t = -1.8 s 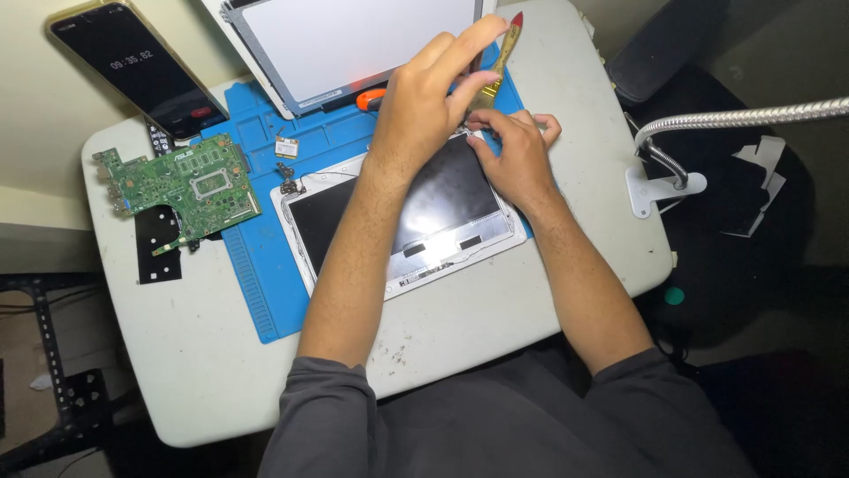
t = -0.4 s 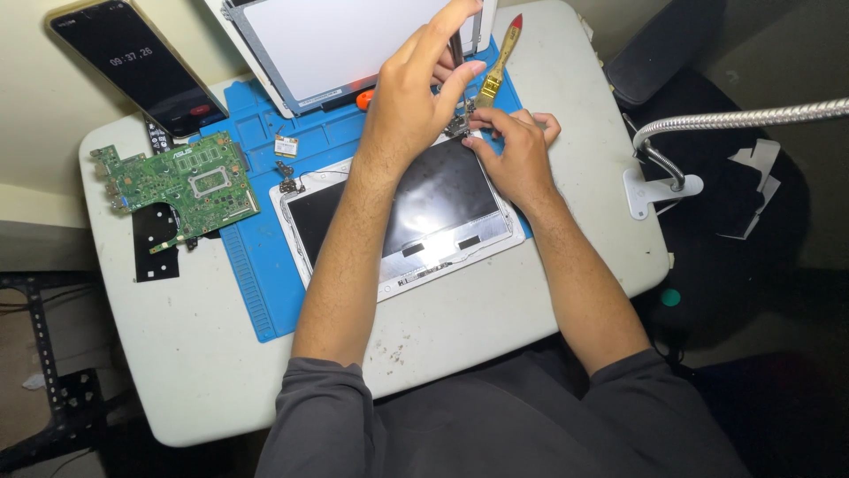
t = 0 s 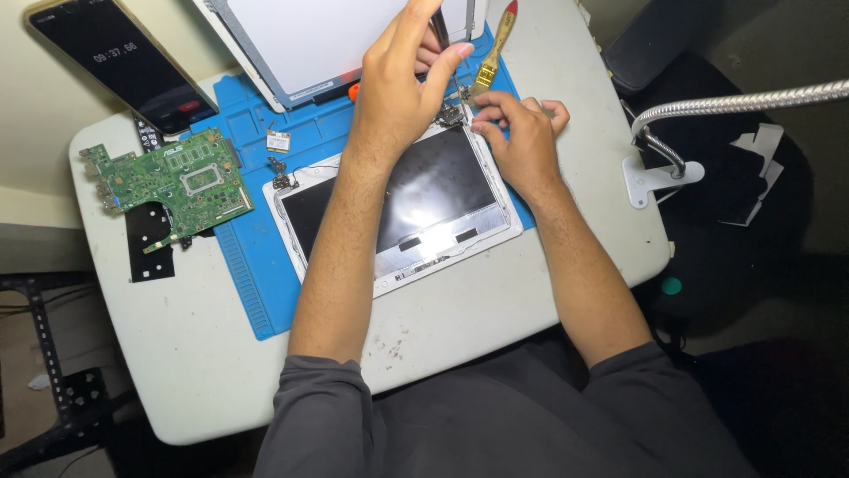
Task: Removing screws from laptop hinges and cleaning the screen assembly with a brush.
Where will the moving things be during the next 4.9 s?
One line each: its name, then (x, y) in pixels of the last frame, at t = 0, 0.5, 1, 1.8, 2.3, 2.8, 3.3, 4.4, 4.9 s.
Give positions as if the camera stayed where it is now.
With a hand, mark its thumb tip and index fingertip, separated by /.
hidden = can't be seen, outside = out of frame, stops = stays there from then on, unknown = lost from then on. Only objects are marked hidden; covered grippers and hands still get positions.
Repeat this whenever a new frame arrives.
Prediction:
black precision screwdriver with blue cap: (444, 45) (455, 52) (458, 56) (483, 72) (471, 66) (471, 64) (471, 63) (484, 67) (481, 64)
left hand: (464, 44)/outside (472, 56)/(470, 2) (474, 57)/(478, 8) (478, 72)/(513, 28) (498, 73)/(501, 16) (489, 70)/(503, 8) (488, 72)/(500, 3) (476, 71)/(519, 18) (479, 65)/(510, 11)
right hand: (474, 121)/(475, 107) (485, 116)/(500, 93) (476, 127)/(482, 113) (482, 115)/(482, 114) (479, 126)/(486, 126) (473, 130)/(482, 129) stops

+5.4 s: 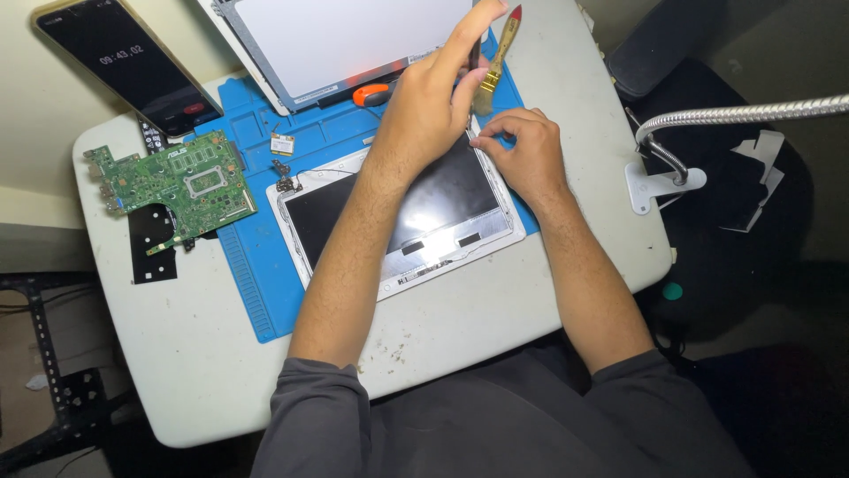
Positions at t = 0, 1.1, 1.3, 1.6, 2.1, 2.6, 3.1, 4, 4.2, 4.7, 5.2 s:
black precision screwdriver with blue cap: (474, 61) (450, 51) (443, 49) (488, 88) (497, 96) (515, 125) (515, 147) (509, 126) (513, 117) (510, 116) (514, 123)
left hand: (475, 71)/(494, 8) (477, 53)/outside (468, 51)/outside (505, 102)/(515, 37) (512, 106)/(524, 47) (505, 133)/(554, 98) (489, 152)/(553, 118) (528, 126)/(540, 91) (499, 126)/(544, 91) (499, 128)/(540, 89) (507, 141)/(548, 86)
right hand: (470, 140)/(483, 139) (473, 135)/(483, 138) (496, 119)/(498, 124) (494, 120)/(497, 124) (495, 121)/(494, 121) (516, 127)/(519, 134) (513, 129)/(495, 126) (512, 130)/(505, 138) (513, 127)/(511, 132) (514, 122)/(508, 115) (513, 130)/(513, 129)

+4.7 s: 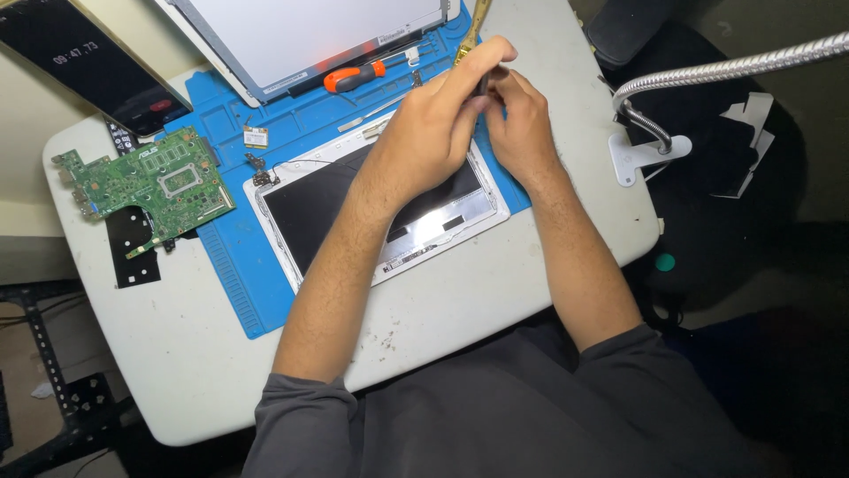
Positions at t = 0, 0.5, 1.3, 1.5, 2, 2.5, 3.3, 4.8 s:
black precision screwdriver with blue cap: (482, 90) (486, 97) (485, 101) (485, 96) (481, 94) (450, 72) (403, 54) (486, 138)
left hand: (472, 103)/(509, 58) (481, 116)/(518, 55) (492, 104)/(517, 59) (471, 106)/(516, 58) (467, 101)/(512, 50) (460, 82)/(466, 16) (397, 32)/(374, 24) (487, 143)/(499, 101)
right hand: (493, 98)/(486, 90) (493, 106)/(493, 106) (499, 106)/(497, 109) (489, 101)/(492, 103) (488, 99)/(487, 101) (466, 101)/(469, 106) (457, 110)/(459, 105) (478, 131)/(484, 136)

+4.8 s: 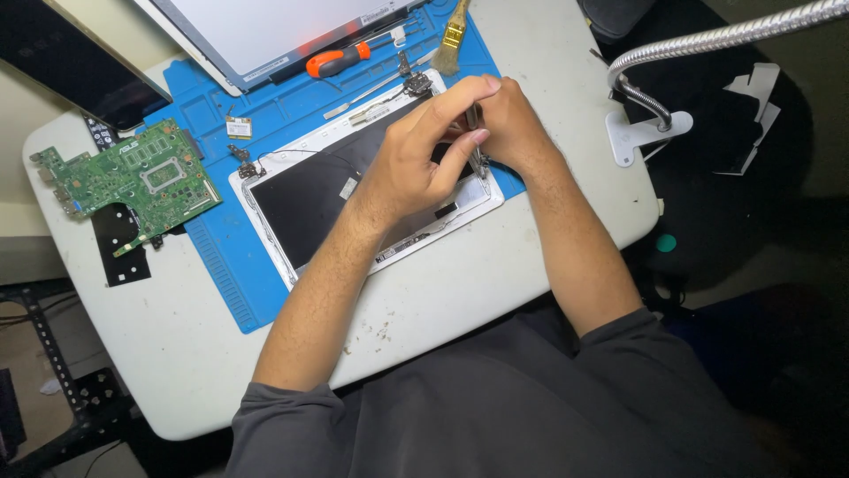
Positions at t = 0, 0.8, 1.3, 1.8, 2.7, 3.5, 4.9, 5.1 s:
black precision screwdriver with blue cap: (475, 126) (498, 139) (511, 155) (510, 166) (490, 145) (489, 143) (417, 99) (378, 81)
left hand: (477, 131)/(487, 87) (472, 152)/(529, 118) (467, 176)/(538, 134) (539, 175)/(551, 133) (517, 154)/(524, 111) (497, 145)/(522, 114) (450, 90)/(408, 41) (367, 45)/(293, 2)
right hand: (470, 117)/(476, 123) (444, 115)/(444, 126) (440, 116)/(442, 120) (444, 109)/(446, 113) (515, 41)/(509, 38) (534, 27)/(525, 23) (511, 40)/(505, 39) (479, 69)/(476, 65)

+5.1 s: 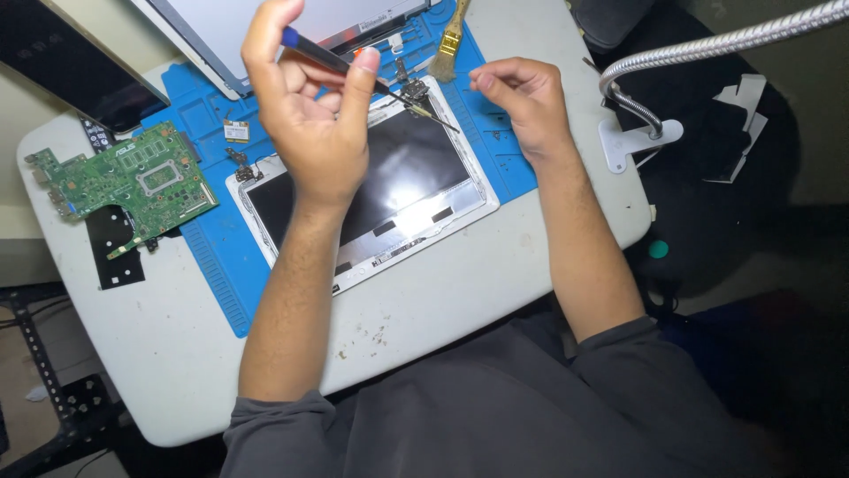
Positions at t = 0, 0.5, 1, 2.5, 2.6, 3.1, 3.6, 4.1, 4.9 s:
black precision screwdriver with blue cap: (378, 88) (355, 76) (362, 79) (98, 70) (39, 67) (193, 245) (222, 288) (222, 273) (235, 268)
left hand: (367, 53)/(295, 10) (339, 46)/(253, 15) (347, 51)/(264, 20) outside outside (192, 290)/(200, 279) (223, 319)/(225, 313) (226, 289)/(220, 283) (188, 245)/(149, 147)
right hand: (475, 77)/(473, 73) (457, 112)/(455, 102) (454, 114)/(453, 105) (503, 163)/(507, 166) (489, 169)/(506, 178) (414, 180)/(406, 185) (371, 184)/(385, 185) (361, 195)/(360, 197) (366, 207)/(363, 198)

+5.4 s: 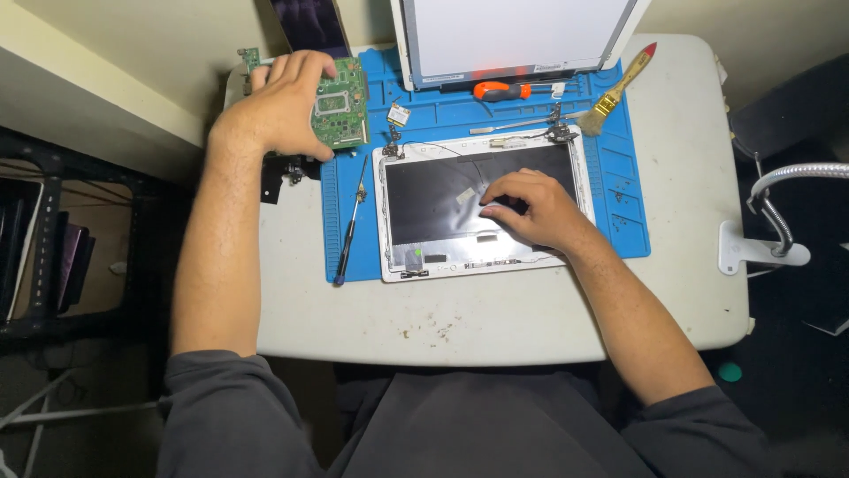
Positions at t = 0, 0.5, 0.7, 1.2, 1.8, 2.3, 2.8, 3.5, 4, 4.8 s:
green ASUS motherboard: (318, 101) (334, 86) (340, 92) (340, 75) (326, 110) (328, 122) (327, 122) (323, 116) stops
metal laptop hinge with long bracket: (391, 149) (391, 149) (391, 149) (391, 149) (391, 149) (391, 149) (391, 149) (396, 150) (393, 150) (337, 127)
left hand: (326, 162)/(334, 80) (345, 146)/(343, 66) (349, 154)/(352, 73) (354, 130)/(334, 57) (337, 169)/(335, 95) (342, 184)/(348, 108) (362, 143)/(348, 124) (399, 137)/(396, 134) (398, 130)/(398, 136) (318, 102)/(324, 117)
right hand: (480, 214)/(483, 205) (479, 214)/(483, 206) (479, 216)/(483, 206) (480, 219)/(484, 207) (480, 220)/(484, 207) (479, 220)/(483, 207) (478, 224)/(481, 205) (478, 226)/(476, 196) (478, 226)/(469, 188) (475, 226)/(467, 189)

